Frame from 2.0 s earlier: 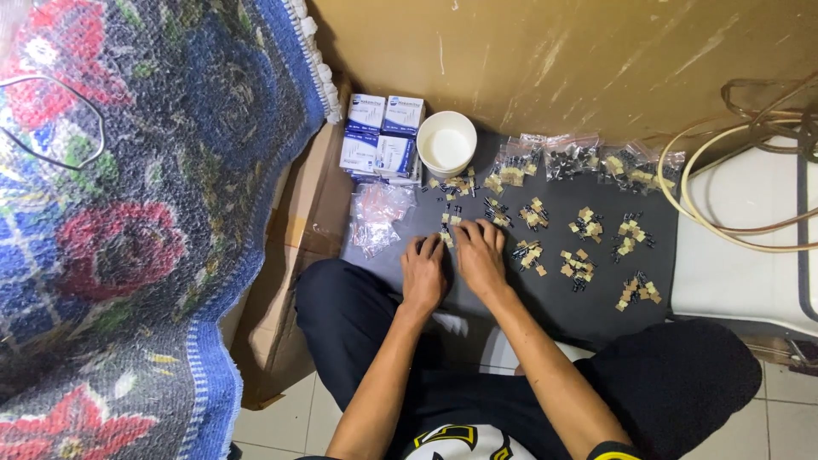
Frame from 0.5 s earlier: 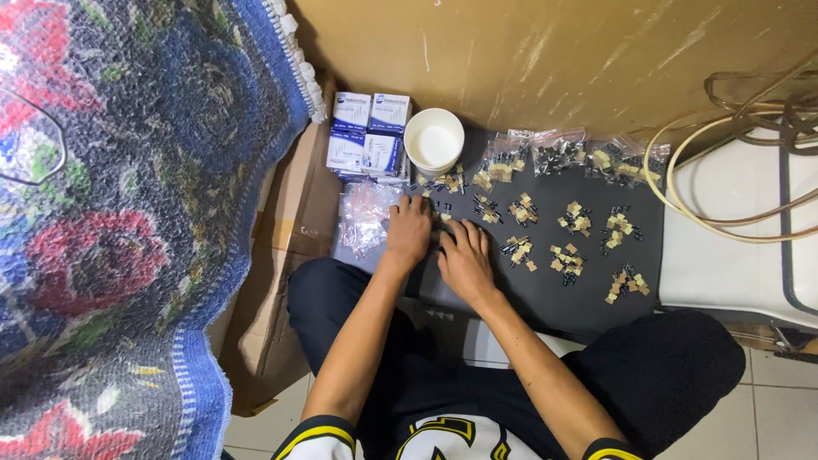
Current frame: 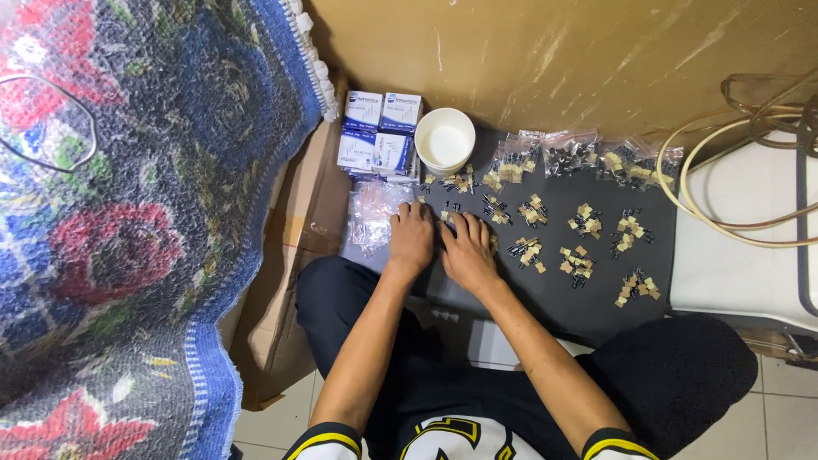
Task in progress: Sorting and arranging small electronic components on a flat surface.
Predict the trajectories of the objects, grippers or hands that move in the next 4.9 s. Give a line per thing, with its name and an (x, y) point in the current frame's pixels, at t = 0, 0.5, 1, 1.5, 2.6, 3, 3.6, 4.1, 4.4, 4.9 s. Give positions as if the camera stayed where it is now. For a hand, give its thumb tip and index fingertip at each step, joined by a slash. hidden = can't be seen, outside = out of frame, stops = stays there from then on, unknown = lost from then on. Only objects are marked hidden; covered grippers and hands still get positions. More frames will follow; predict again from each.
pile of tan and black components: (447, 217) (450, 219) (445, 226) hidden (442, 231) (442, 231) (435, 224) (429, 219) (436, 225) (442, 223)
left hand: (433, 228)/(425, 210) (427, 219)/(427, 192) (395, 220)/(407, 198) (401, 221)/(412, 202) (406, 212)/(412, 201) (407, 210)/(411, 200) (407, 210)/(411, 199) (414, 218)/(422, 212) (416, 231)/(424, 216) (421, 233)/(423, 213)
right hand: (445, 253)/(441, 224) (442, 247)/(444, 223) (442, 238)/(442, 216) (437, 216)/(439, 194) (443, 195)/(443, 193) (433, 198)/(432, 194) (422, 210)/(420, 200) (429, 223)/(425, 220) (443, 217)/(435, 216) (463, 222)/(458, 208)

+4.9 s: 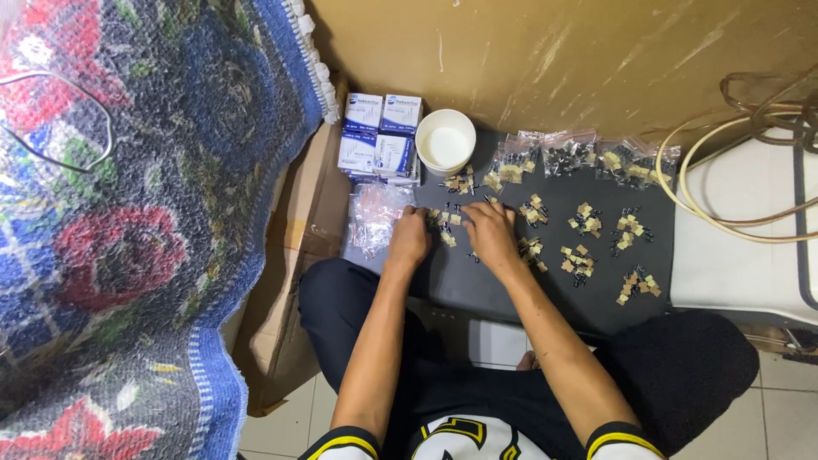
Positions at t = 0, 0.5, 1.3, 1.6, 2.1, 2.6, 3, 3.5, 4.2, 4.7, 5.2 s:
left hand: (424, 236)/(426, 215) (443, 239)/(442, 214) (451, 241)/(450, 208) (446, 245)/(445, 210) (450, 241)/(449, 206) (451, 244)/(451, 207) (453, 244)/(454, 212) (442, 229)/(442, 205) (441, 232)/(442, 202) (447, 214)/(459, 189) (454, 213)/(470, 193)
right hand: (466, 224)/(461, 211) (466, 232)/(463, 213) (526, 260)/(524, 241) (475, 245)/(471, 224) (458, 240)/(454, 213) (466, 203)/(464, 185) (449, 200)/(465, 177) (446, 199)/(459, 181) (453, 238)/(451, 217) (433, 256)/(443, 231) (428, 262)/(442, 231)

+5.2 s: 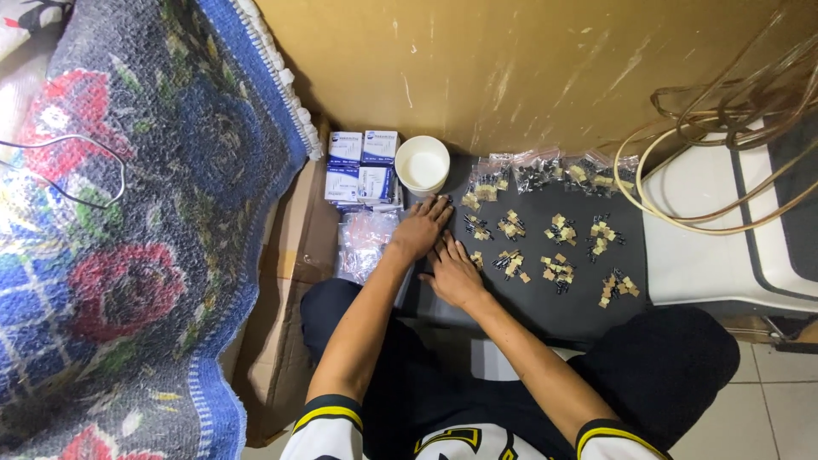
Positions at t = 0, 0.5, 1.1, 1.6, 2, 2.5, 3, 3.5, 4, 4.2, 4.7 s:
pile of tan and black components: (436, 204) (430, 205) hidden hidden hidden hidden (413, 241) (411, 248) (420, 252) (425, 254) (431, 258)
left hand: (439, 230)/(453, 209) (428, 230)/(440, 209) (426, 237)/(432, 211) (427, 237)/(430, 205) (426, 232)/(434, 208) (425, 238)/(432, 218) (427, 256)/(429, 234) (423, 264)/(422, 242) (430, 275)/(435, 249) (434, 276)/(442, 251) (439, 271)/(444, 251)
right hand: (418, 278)/(429, 247) (420, 280)/(429, 247) (423, 278)/(433, 244) (429, 273)/(429, 242) (434, 259)/(432, 238) (442, 259)/(436, 241) (442, 253)/(436, 233) (436, 256)/(434, 231) (435, 237)/(430, 224) (432, 232)/(427, 219) (449, 223)/(440, 216)

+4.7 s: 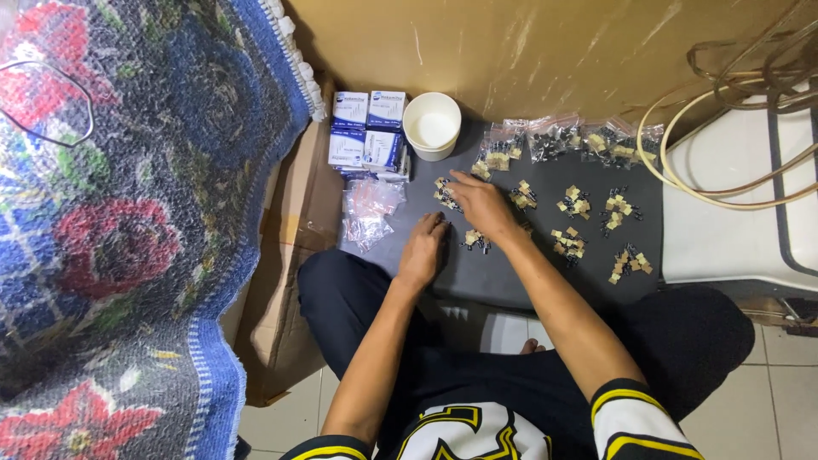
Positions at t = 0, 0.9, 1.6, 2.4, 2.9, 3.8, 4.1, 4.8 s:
left hand: (443, 243)/(449, 223) (450, 239)/(437, 216) (541, 320)/(539, 242) (521, 216)/(515, 165) (520, 228)/(523, 218) (481, 199)/(523, 230) (491, 201)/(485, 176) (465, 184)/(466, 200)
right hand: (455, 194)/(445, 187) (582, 229)/(577, 219) (489, 236)/(485, 221) (506, 213)/(517, 165) (513, 207)/(460, 241) (502, 239)/(481, 208) (481, 208)/(486, 190) (429, 231)/(451, 196)

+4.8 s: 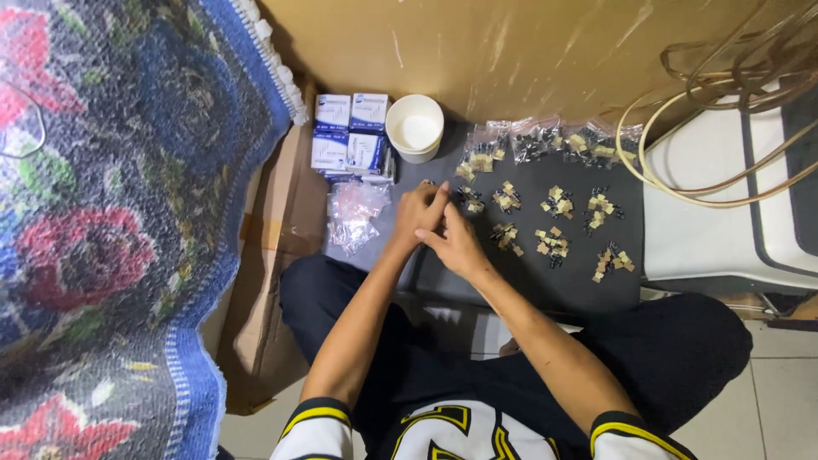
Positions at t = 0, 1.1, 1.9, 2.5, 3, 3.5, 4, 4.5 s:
small clear zip bag: hidden hidden hidden hidden (383, 206) (493, 203) stops
left hand: (448, 186)/(449, 201) (447, 212)/(445, 174) (354, 175)/(370, 171) (298, 172)/(322, 172) (362, 176)/(365, 171) (431, 201)/(435, 206) (476, 197)/(479, 197) (484, 197)/(483, 195)
right hand: (414, 233)/(435, 198) (389, 181)/(394, 167) (399, 176)/(392, 177) (357, 234)/(355, 232) (381, 208)/(380, 208) (506, 205)/(503, 201) (510, 204)/(502, 202) (509, 208)/(515, 204)

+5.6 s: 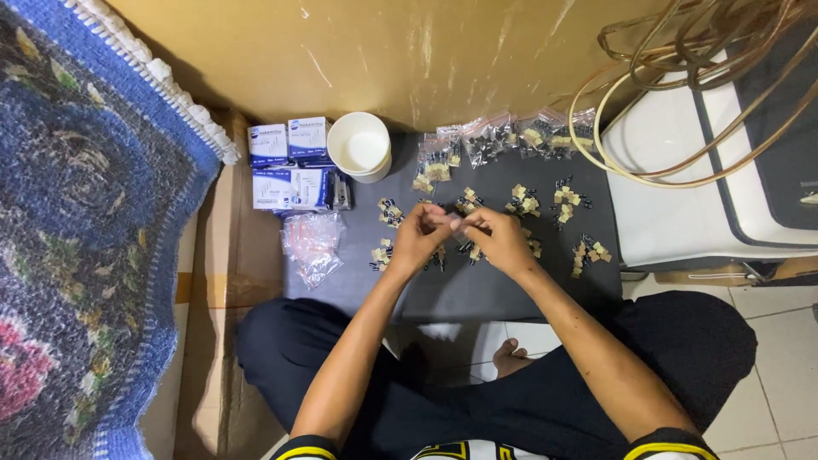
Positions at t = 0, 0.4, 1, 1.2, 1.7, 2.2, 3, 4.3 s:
small clear zip bag: (455, 224) (459, 225) (457, 223) (457, 223) (450, 221) (448, 219) (395, 249) (413, 254)
left hand: (459, 227)/(447, 219) (434, 234)/(431, 247) (431, 235)/(436, 226) (454, 224)/(454, 221) (449, 227)/(447, 215) (448, 226)/(444, 203) (405, 233)/(396, 231) (421, 241)/(411, 232)
right hand: (462, 231)/(461, 223) (469, 228)/(466, 225) (468, 228)/(465, 224) (467, 228)/(463, 223) (458, 230)/(458, 224) (451, 227)/(446, 219) (411, 234)/(407, 226) (416, 237)/(417, 230)

